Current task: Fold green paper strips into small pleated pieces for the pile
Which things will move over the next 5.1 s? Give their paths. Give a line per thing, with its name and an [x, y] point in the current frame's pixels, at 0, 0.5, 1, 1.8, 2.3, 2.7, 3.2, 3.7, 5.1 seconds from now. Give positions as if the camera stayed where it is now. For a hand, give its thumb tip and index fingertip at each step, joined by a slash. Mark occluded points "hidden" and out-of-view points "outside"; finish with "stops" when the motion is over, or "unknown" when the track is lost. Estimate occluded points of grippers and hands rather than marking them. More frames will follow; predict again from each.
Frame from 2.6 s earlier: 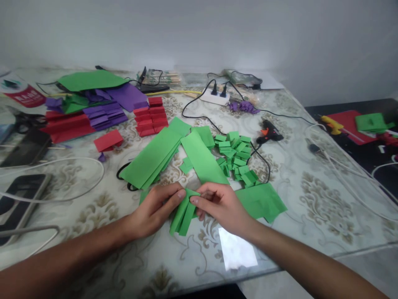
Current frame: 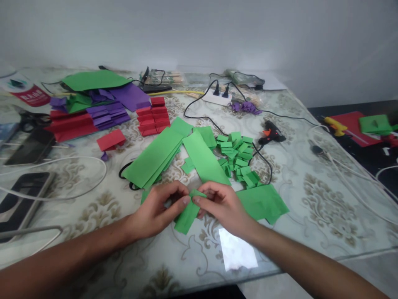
folded green paper strip: [188, 213] [191, 207] [191, 201] [193, 195] [196, 193] [192, 205] [190, 205] [190, 224] [192, 213]
left hand: [188, 197]/[187, 202] [189, 201]/[188, 202] [189, 196]/[190, 197] [184, 191]/[184, 193] [182, 187]/[181, 192] [190, 197]/[187, 204] [189, 195]/[186, 204] [189, 200]/[185, 207] [188, 194]/[186, 201]
right hand: [190, 199]/[196, 199] [192, 198]/[196, 196] [192, 200]/[196, 196] [199, 190]/[200, 190] [203, 182]/[205, 185] [196, 192]/[198, 195] [194, 193]/[201, 198] [186, 209]/[197, 217] [189, 201]/[194, 191]

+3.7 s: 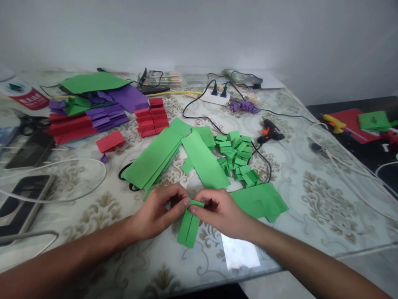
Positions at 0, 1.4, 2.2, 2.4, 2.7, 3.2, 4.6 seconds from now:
folded green paper strip: [190, 223] [192, 213] [193, 213] [193, 214] [196, 209] [195, 208] [193, 204]
left hand: [189, 200]/[185, 207] [188, 194]/[186, 201] [191, 198]/[186, 204] [191, 198]/[187, 204] [184, 194]/[188, 188] [185, 196]/[186, 194] [189, 197]/[182, 202]
right hand: [186, 209]/[197, 216] [189, 201]/[194, 191] [195, 196]/[198, 191] [195, 196]/[199, 193] [200, 193]/[198, 193] [201, 195]/[193, 190] [195, 196]/[196, 194]

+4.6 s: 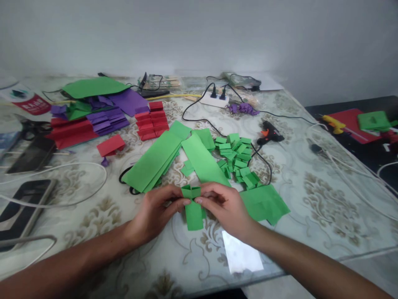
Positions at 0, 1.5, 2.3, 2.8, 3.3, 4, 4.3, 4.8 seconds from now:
folded green paper strip: [193, 208] [191, 201] [197, 215] [191, 202] [194, 196] [198, 221] [194, 213] [193, 215]
left hand: [189, 200]/[182, 205] [185, 199]/[184, 196] [183, 204]/[189, 203] [182, 203]/[188, 204] [186, 204]/[188, 197] [184, 203]/[190, 202] [180, 199]/[186, 202] [180, 206]/[181, 187]
right hand: [195, 199]/[196, 197] [194, 202]/[200, 196] [203, 202]/[196, 204] [196, 198]/[199, 187] [195, 201]/[198, 196] [203, 202]/[197, 208] [199, 195]/[200, 191] [192, 208]/[196, 193]

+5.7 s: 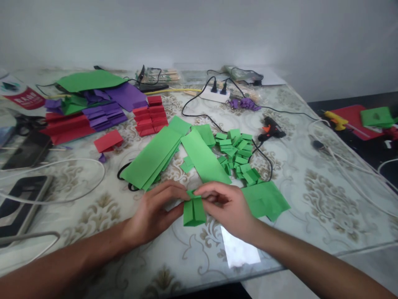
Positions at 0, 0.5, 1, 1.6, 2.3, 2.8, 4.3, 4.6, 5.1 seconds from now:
folded green paper strip: [194, 208] [192, 206] [192, 201] [192, 199] [194, 201] [191, 201] [193, 201] [193, 202] [193, 212]
left hand: [186, 201]/[190, 201] [186, 199]/[187, 196] [186, 200]/[186, 198] [186, 198]/[186, 193] [185, 197]/[186, 190] [187, 197]/[186, 197] [185, 195]/[187, 190] [185, 194]/[186, 188] [182, 196]/[190, 198]
right hand: [197, 201]/[194, 196] [194, 200]/[195, 197] [191, 200]/[194, 193] [192, 199]/[194, 194] [191, 198]/[196, 191] [194, 198]/[196, 188] [193, 194]/[198, 193] [193, 194]/[198, 192] [199, 195]/[194, 191]

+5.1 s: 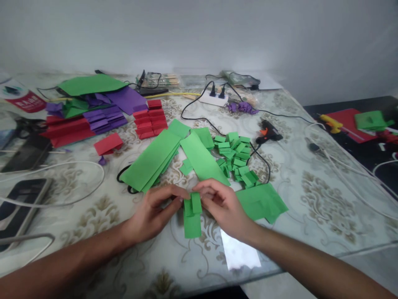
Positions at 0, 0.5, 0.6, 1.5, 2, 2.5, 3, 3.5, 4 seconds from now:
left hand: [181, 198]/[189, 200] [181, 201]/[192, 204] [180, 202]/[193, 204] [184, 199]/[190, 202] [185, 195]/[188, 199] [186, 196]/[187, 201] [187, 199]/[188, 202] [188, 199]/[190, 200] [190, 202]/[190, 201]
right hand: [198, 197]/[193, 193] [197, 194]/[193, 193] [194, 197]/[192, 192] [192, 199]/[190, 199] [189, 206]/[191, 191] [190, 205]/[194, 196] [192, 201]/[193, 198] stops

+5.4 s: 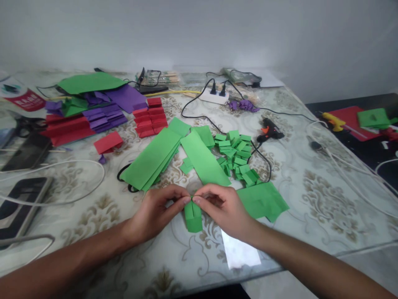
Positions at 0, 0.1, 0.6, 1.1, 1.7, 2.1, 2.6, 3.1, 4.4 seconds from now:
folded green paper strip: [193, 215] [193, 215] [193, 210] [193, 208] [191, 208] [189, 212] [191, 209] [190, 205] [190, 211]

